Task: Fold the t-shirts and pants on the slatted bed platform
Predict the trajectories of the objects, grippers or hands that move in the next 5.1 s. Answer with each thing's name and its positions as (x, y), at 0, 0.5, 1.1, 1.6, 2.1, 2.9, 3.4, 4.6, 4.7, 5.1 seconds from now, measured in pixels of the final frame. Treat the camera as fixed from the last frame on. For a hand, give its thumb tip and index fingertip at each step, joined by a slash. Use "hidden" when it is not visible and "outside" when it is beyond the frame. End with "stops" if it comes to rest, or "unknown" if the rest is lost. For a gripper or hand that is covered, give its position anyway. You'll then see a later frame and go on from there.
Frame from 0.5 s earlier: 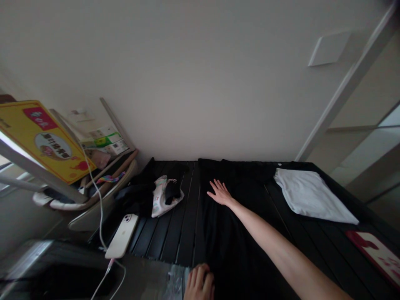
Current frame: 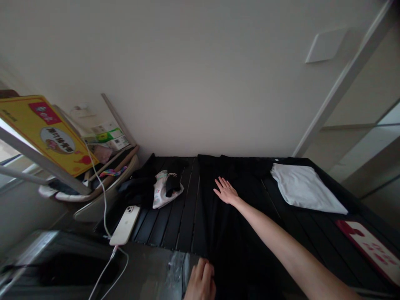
plain black t-shirt: (231, 223) (233, 223) (234, 213) (234, 209) (220, 206) (220, 206) (220, 205) (220, 222) stops
left hand: (203, 278)/(214, 273) (218, 266)/(226, 253) (236, 242)/(234, 218) (233, 245)/(231, 219) unknown
right hand: (214, 189)/(216, 180) (217, 187)/(221, 177) (247, 173)/(253, 169) (258, 164)/(260, 161) (202, 173)/(202, 170) (218, 173)/(217, 170) (209, 169)/(209, 164) (234, 264)/(220, 245) (245, 266)/(225, 238) (244, 277)/(232, 254)

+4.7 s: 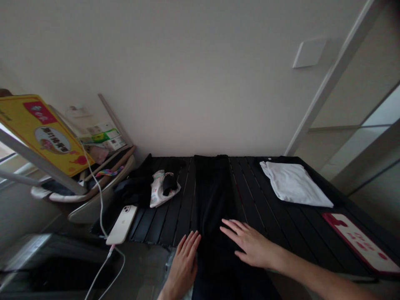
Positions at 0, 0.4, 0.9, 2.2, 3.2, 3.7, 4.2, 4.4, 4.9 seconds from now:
plain black t-shirt: (216, 218) (216, 220) (220, 225) (223, 216) (219, 203) (219, 201) (221, 200) (234, 196) (298, 170)
left hand: (189, 258)/(202, 238) (194, 262)/(205, 237) (193, 259)/(208, 241) (208, 233)/(203, 225) (210, 184)/(207, 175) (204, 194)/(202, 187) unknown
right hand: (240, 258)/(220, 232) (239, 270)/(228, 249) (268, 287)/(244, 273) (243, 226)/(241, 219) (225, 183)/(228, 173) (234, 188)/(237, 184) (240, 188)/(239, 189) (248, 182)/(245, 179) (318, 149)/(321, 142)

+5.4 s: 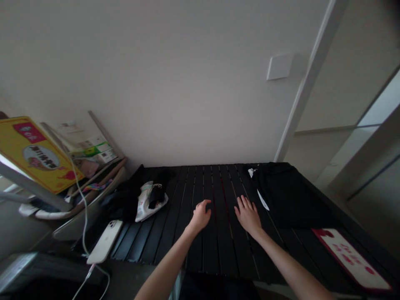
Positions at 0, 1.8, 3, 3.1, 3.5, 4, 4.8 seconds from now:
black SUNDAY FUNDAY t-shirt: (157, 193) (157, 193) (157, 193) (157, 193) (173, 194) (205, 216) (200, 221)

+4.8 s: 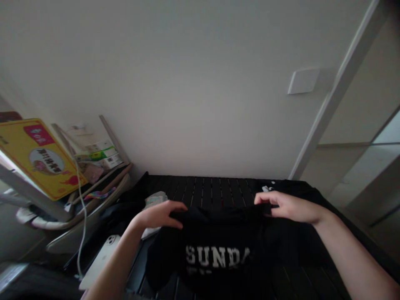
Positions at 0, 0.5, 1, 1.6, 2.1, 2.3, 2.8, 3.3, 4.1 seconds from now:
black SUNDAY FUNDAY t-shirt: (219, 254) (217, 226) (215, 225) (218, 227) (225, 227) (229, 230) (230, 228) (232, 229) (232, 234)
left hand: (182, 226)/(188, 214) (202, 214)/(203, 206) (186, 207)/(181, 199) (187, 206)/(182, 195) (213, 200)/(209, 185) (227, 210)/(222, 195) (213, 249)/(213, 241) (223, 249)/(223, 231) (216, 255)/(221, 238)
right hand: (262, 213)/(259, 210) (232, 216)/(230, 206) (226, 234)/(225, 218) (231, 237)/(229, 220) (231, 237)/(229, 220) (231, 237)/(229, 220) (232, 236)/(229, 219) (238, 220)/(235, 215) (248, 205)/(255, 201)

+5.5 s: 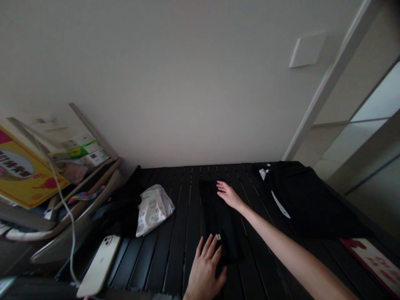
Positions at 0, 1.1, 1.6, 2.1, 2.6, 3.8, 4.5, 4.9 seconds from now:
black SUNDAY FUNDAY t-shirt: (219, 219) (224, 238) (219, 224) (220, 224) (244, 212) (304, 188) stops
white patterned t-shirt with mint collar: (154, 210) (154, 210) (154, 210) (154, 210) (154, 210) (155, 205) (207, 201) (233, 252)
left hand: (224, 269)/(226, 247) (217, 275)/(223, 272) (215, 220)/(212, 205) (205, 223)/(204, 218) (238, 209)/(229, 198) (159, 210)/(154, 209) (187, 193)/(187, 196) (210, 213)/(209, 203)
right hand: (218, 192)/(216, 182) (255, 274)/(241, 276) (222, 223)/(221, 206) (233, 222)/(234, 219) (266, 207)/(261, 205) (257, 223)/(258, 209) stops

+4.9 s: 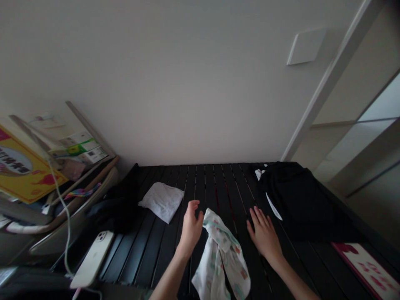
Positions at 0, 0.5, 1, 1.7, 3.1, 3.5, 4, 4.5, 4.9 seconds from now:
white patterned t-shirt with mint collar: (219, 253) (218, 252) (233, 266) (239, 267) (216, 217) (216, 217) (221, 223) (221, 225) (227, 225)
left hand: (200, 213)/(199, 203) (211, 251)/(211, 225) (218, 239)/(207, 211) (195, 226)/(195, 223) (187, 203)/(185, 191) (205, 220)/(204, 205) (208, 226)/(204, 209) (188, 203)/(186, 195) (196, 196)/(192, 187)
right hand: (248, 223)/(250, 210) (234, 248)/(225, 237) (232, 227)/(235, 236) (255, 235)/(257, 236) (229, 207)/(229, 194) (230, 221)/(222, 208) (259, 270)/(246, 255) outside/(177, 274) (201, 283)/(197, 251)

